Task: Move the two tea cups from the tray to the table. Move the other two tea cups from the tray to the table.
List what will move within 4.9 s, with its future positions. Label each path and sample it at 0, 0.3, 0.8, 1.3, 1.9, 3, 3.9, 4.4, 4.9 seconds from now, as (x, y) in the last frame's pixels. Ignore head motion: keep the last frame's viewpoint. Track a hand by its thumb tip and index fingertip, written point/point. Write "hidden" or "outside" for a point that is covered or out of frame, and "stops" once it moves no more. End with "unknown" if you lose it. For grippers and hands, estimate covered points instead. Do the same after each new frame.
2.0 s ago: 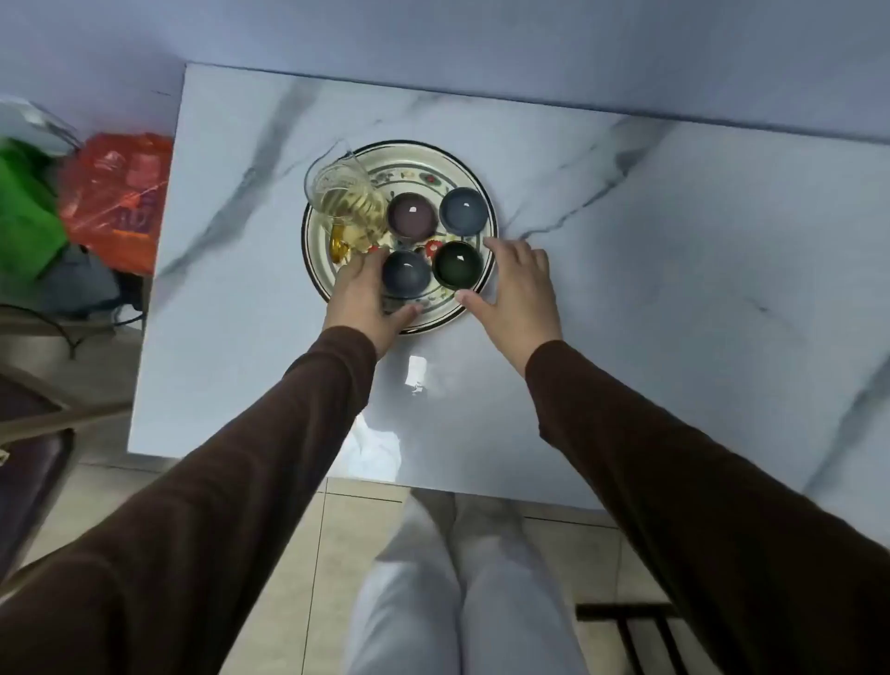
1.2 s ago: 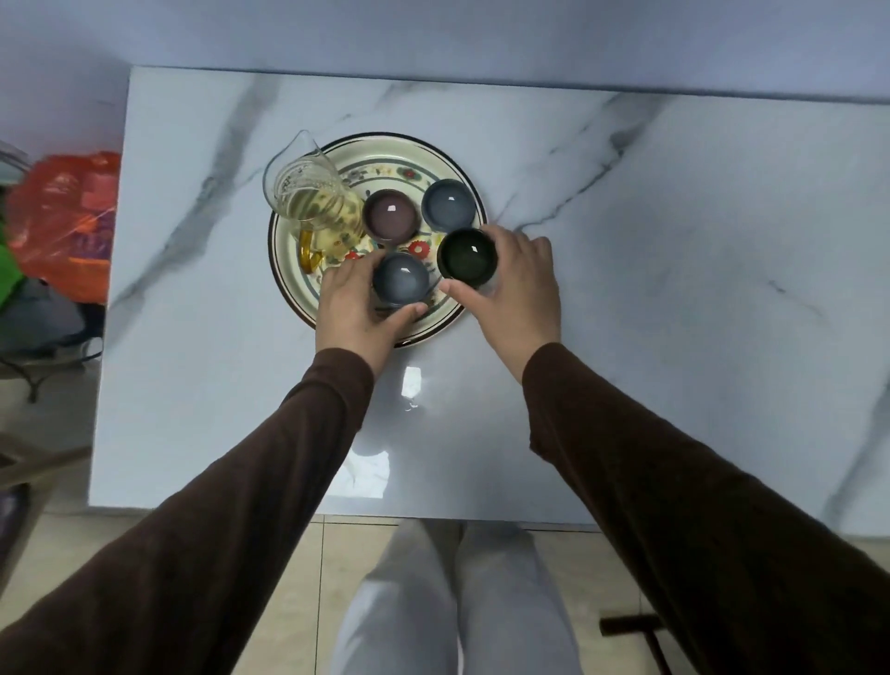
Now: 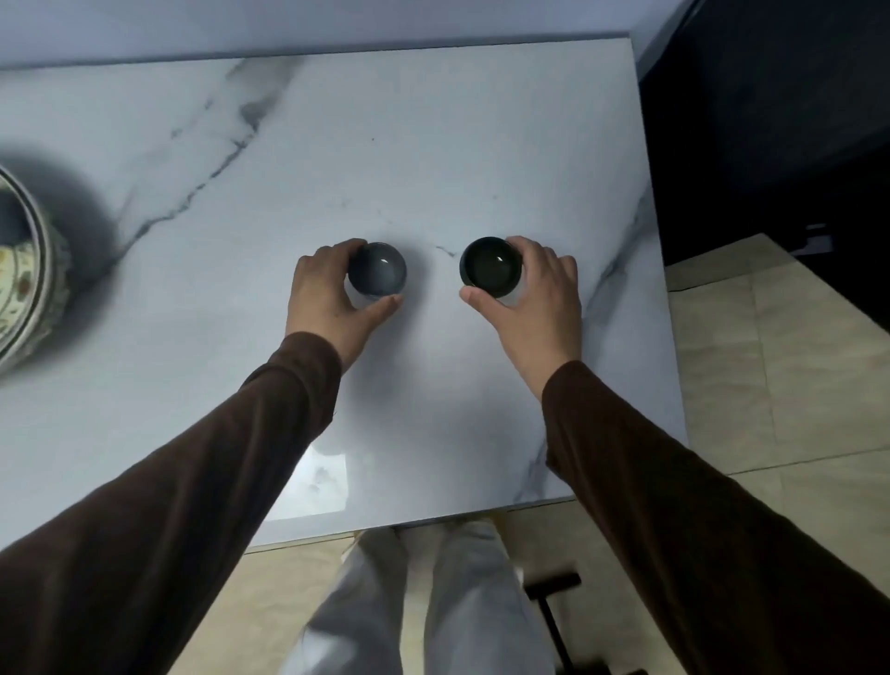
gray tea cup: (377, 270) (403, 260) (432, 246) stops
dark green tea cup: (491, 266) (510, 247) (516, 230) stops
blue tea cup: (8, 218) (8, 218) (8, 218) (8, 218) (8, 218) (8, 218) outside (6, 205) (121, 301)
left hand: (397, 296)/(368, 249) (422, 287)/(393, 240) (448, 272)/(418, 225) (439, 276)/(417, 226) (361, 319)/(328, 260) outside outside outside (14, 332)/outside
right hand: (463, 287)/(505, 247) (490, 269)/(522, 227) (498, 252)/(525, 213) (491, 251)/(522, 211) (456, 284)/(468, 236) outside/(5, 234) outside outside (76, 336)/(119, 264)

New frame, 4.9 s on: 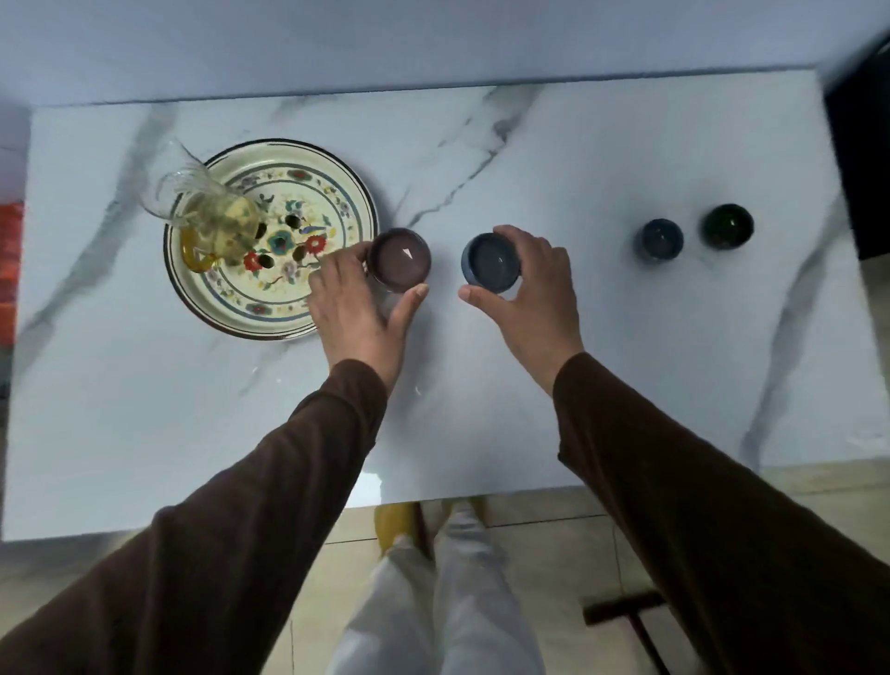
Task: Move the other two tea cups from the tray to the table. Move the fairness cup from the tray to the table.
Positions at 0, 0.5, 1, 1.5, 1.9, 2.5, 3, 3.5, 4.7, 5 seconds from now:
mauve brown tea cup: (400, 259) (622, 348) (678, 323) stops
blue tea cup: (491, 262) (713, 364) (765, 326) (748, 304) stops
glass fairness cup with yellow handle: (202, 209) (202, 209) (202, 209) (202, 209) (202, 209) (202, 209) (202, 209) (202, 209) (229, 203) (241, 207)
left hand: (423, 280)/(369, 255) (647, 378)/(593, 337) (698, 348)/(652, 313) (699, 340)/(655, 312) (700, 340)/(656, 310) (676, 359)/(638, 320) (516, 423)/(484, 378) (337, 411)/(303, 371) (176, 289)/(161, 257) (178, 289)/(161, 250)
right hand: (462, 286)/(497, 232) (687, 388)/(724, 338) (741, 347)/(777, 303) (734, 326)/(757, 281) (728, 327)/(752, 282) (749, 335)/(773, 281) (603, 397)/(608, 344) (410, 390)/(414, 338) (180, 235)/(181, 245) (210, 241)/(188, 254)

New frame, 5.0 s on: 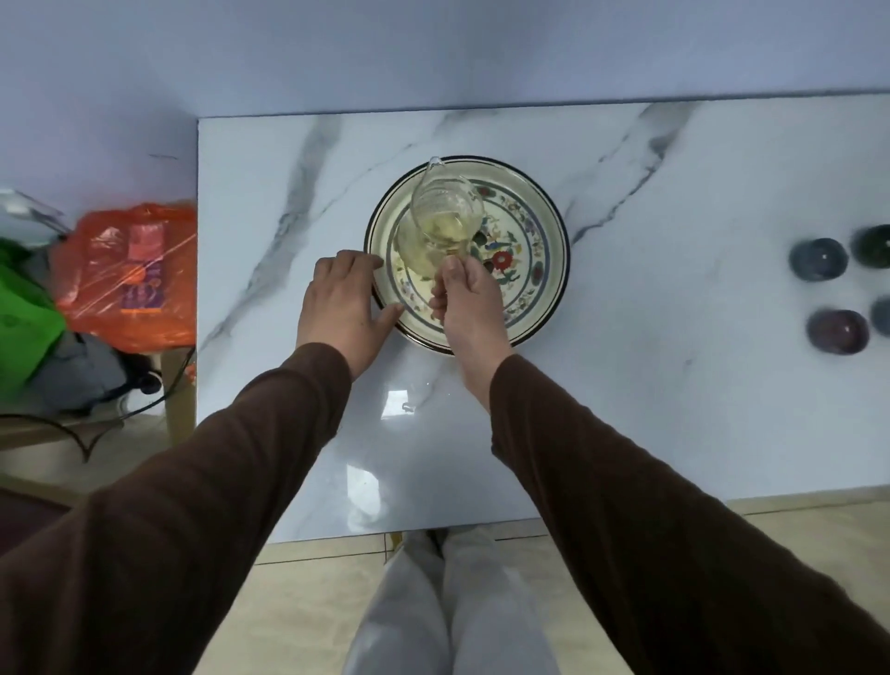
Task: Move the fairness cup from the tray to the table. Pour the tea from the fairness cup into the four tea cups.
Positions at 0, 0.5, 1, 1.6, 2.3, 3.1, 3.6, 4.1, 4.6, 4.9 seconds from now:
glass fairness cup with yellow handle: (441, 223) (662, 300) outside outside outside outside outside outside outside outside
left hand: (398, 305)/(377, 266) (548, 349)/(543, 290) (768, 438)/(763, 378) (857, 393)/(841, 335) outside (852, 284)/(821, 232) (842, 285)/(810, 237) (837, 281)/(814, 245) stops
right hand: (448, 259)/(433, 272) (678, 348)/(661, 374) outside outside outside outside outside outside outside outside

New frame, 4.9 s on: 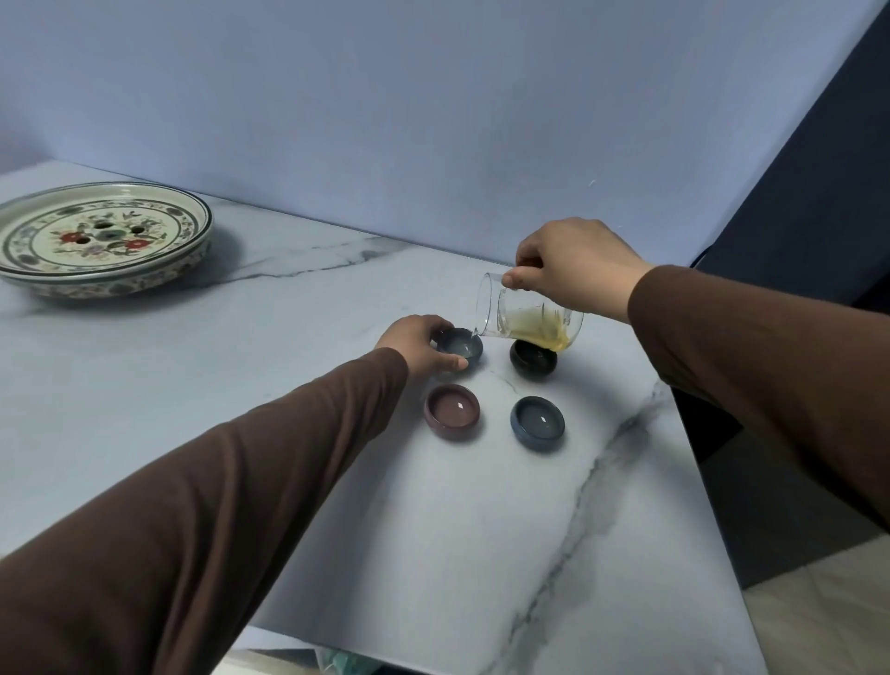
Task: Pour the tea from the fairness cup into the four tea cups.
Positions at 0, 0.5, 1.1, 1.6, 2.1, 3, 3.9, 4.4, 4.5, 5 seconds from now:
glass fairness cup with yellow handle: (530, 310) (524, 301) (523, 298) (538, 316) (534, 372) (513, 373) (511, 361) (536, 373) (546, 373) (625, 336)
left hand: (465, 364)/(452, 331) (465, 363)/(452, 331) (465, 363)/(452, 329) (465, 362)/(441, 313) (465, 439)/(438, 377) (460, 434)/(443, 388) (460, 436)/(443, 388) (461, 435)/(440, 385) (464, 435)/(436, 377) (533, 375)/(517, 321)
right hand: (500, 274)/(532, 284) (492, 263)/(523, 271) (490, 259)/(522, 268) (557, 267)/(559, 297) (537, 325)/(550, 342) (486, 339)/(524, 342) (482, 320)/(517, 322) (534, 325)/(550, 343) (557, 320)/(562, 346) (647, 287)/(649, 317)

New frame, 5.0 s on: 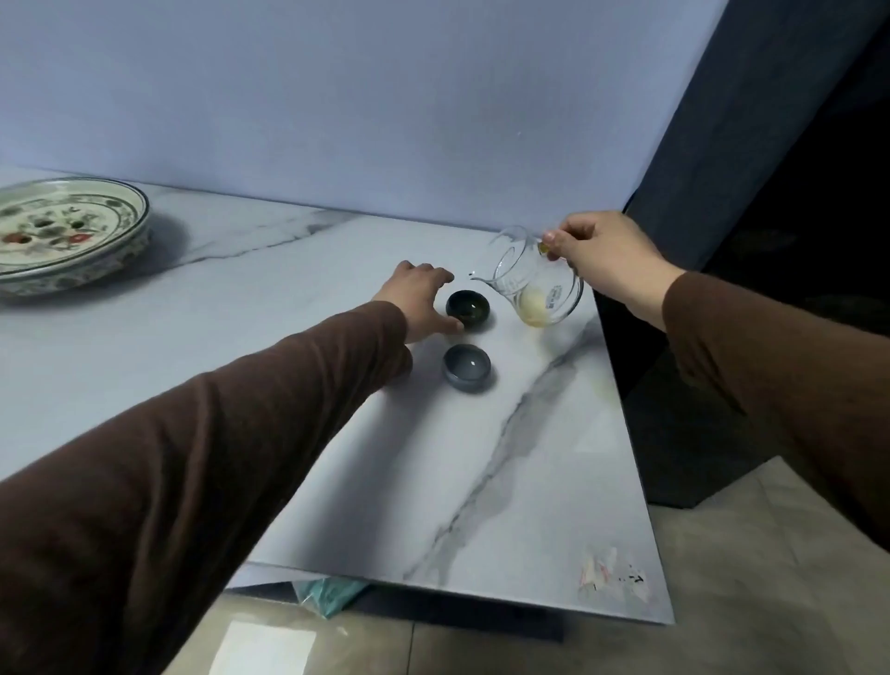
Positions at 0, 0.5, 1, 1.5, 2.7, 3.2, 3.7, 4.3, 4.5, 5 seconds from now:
glass fairness cup with yellow handle: (531, 277) (526, 267) (507, 260) (498, 250) (525, 265) (533, 300) (505, 324) (496, 328) (491, 325) (484, 312)
left hand: (461, 323)/(448, 276) (481, 325)/(465, 288) (477, 324)/(467, 290) (477, 323)/(466, 293) (480, 324)/(464, 286) (464, 343)/(451, 301) (475, 386)/(451, 353) stops
right hand: (545, 229)/(550, 257) (525, 231)/(538, 245) (500, 229)/(519, 233) (487, 219)/(508, 222) (529, 225)/(536, 242) (542, 254)/(545, 277) (503, 294)/(523, 301) (489, 301)/(509, 299) (484, 303)/(502, 297) (504, 316)/(511, 322)

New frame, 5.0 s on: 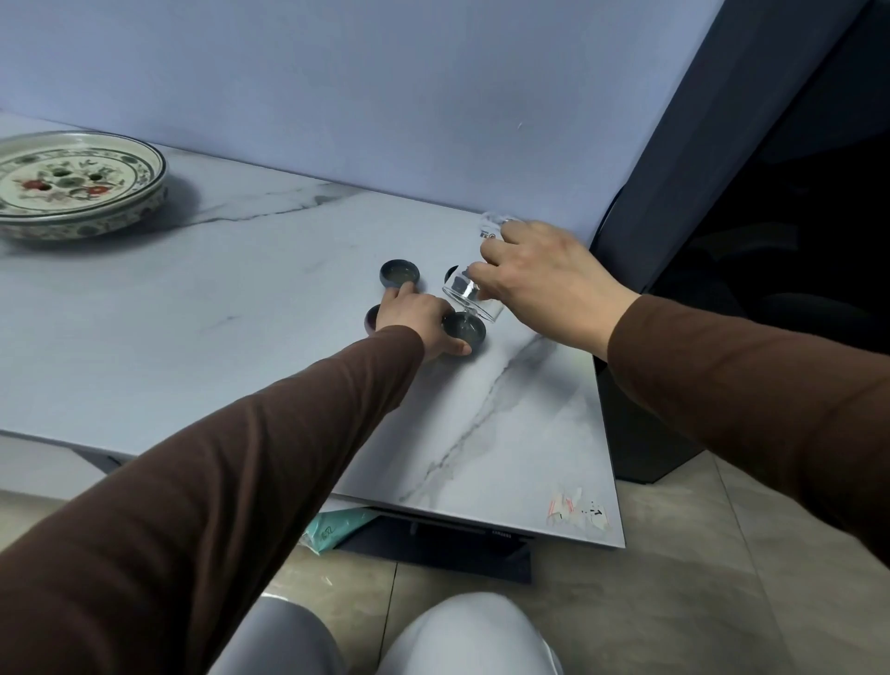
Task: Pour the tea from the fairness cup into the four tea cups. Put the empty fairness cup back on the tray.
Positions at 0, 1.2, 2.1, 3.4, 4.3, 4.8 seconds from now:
glass fairness cup with yellow handle: (481, 277) (482, 283) (516, 294) (279, 86) outside outside
left hand: (472, 346)/(447, 325) (471, 346)/(449, 322) (444, 305)/(438, 272) (184, 126)/(193, 125) outside outside
right hand: (499, 281)/(504, 287) (487, 290)/(498, 291) (555, 259)/(547, 289) (350, 77)/(342, 92) outside outside

